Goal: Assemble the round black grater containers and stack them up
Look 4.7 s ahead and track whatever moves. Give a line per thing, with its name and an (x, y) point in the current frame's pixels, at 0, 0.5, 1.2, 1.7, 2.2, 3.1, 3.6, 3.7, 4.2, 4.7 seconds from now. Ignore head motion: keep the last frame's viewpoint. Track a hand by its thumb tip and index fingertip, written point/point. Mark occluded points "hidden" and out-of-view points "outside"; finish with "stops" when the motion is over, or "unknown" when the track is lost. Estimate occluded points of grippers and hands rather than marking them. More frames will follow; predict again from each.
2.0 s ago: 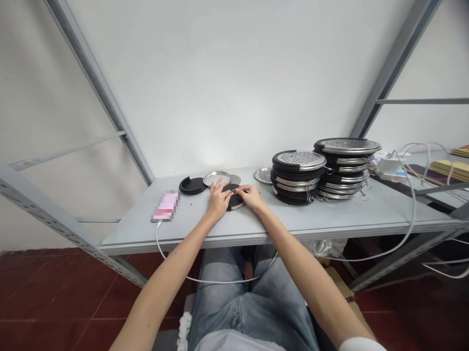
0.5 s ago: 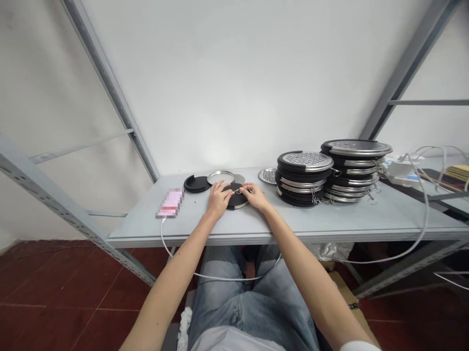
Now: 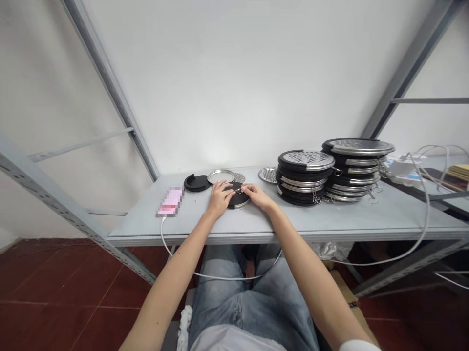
small metal hook clip: (239, 189) (239, 190) (239, 190) (240, 189) (239, 190) (235, 191) (239, 187) (239, 187) (236, 189) (249, 182)
right hand: (240, 187)/(241, 194) (241, 187)/(239, 193) (241, 187)/(238, 192) (242, 186)/(241, 189) (242, 186)/(240, 191) (239, 190)/(237, 189) (242, 185)/(242, 185) (241, 185)/(241, 185) (237, 189)/(236, 188) (249, 179)/(249, 178)

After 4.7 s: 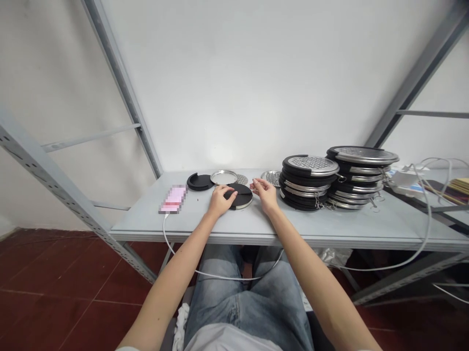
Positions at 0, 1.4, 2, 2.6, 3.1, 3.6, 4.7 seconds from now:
left hand: (235, 192)/(235, 190) (235, 213)/(232, 196) (245, 198)/(242, 193) (246, 195)/(246, 185) stops
right hand: (254, 180)/(253, 180) (252, 186)/(249, 185) (252, 188)/(250, 185) (250, 190)/(246, 187) (250, 191)/(246, 189) (251, 192)/(246, 190) (251, 193)/(248, 193)

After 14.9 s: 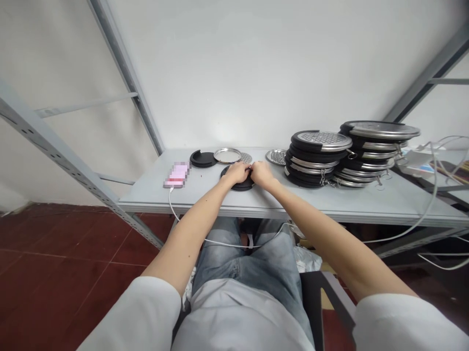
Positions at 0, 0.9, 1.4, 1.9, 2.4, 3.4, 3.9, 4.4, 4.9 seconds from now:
round black grater container: (238, 176) (238, 177) (239, 177) (240, 177) (250, 180) stops
right hand: (253, 171)/(250, 171) (251, 171)/(252, 167) (256, 169)/(253, 166) (258, 167)/(255, 166) (250, 160)/(246, 159) (251, 165)/(245, 165) stops

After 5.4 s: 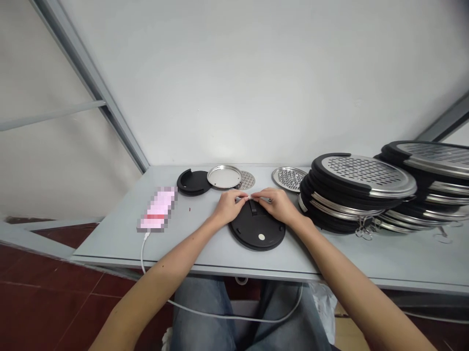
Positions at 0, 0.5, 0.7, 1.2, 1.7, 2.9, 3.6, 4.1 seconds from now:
left hand: (247, 197)/(251, 197) (247, 198)/(250, 198) (247, 197)/(250, 197) (246, 198)/(251, 196) (246, 200)/(251, 201) (248, 203)/(254, 205) (250, 204)/(256, 207) (252, 205)/(258, 207)
right hand: (257, 198)/(249, 198) (257, 200)/(248, 200) (257, 200)/(249, 201) (256, 199)/(249, 203) (257, 199)/(250, 204) (260, 200)/(254, 205) (262, 201)/(258, 206) (264, 202)/(259, 205)

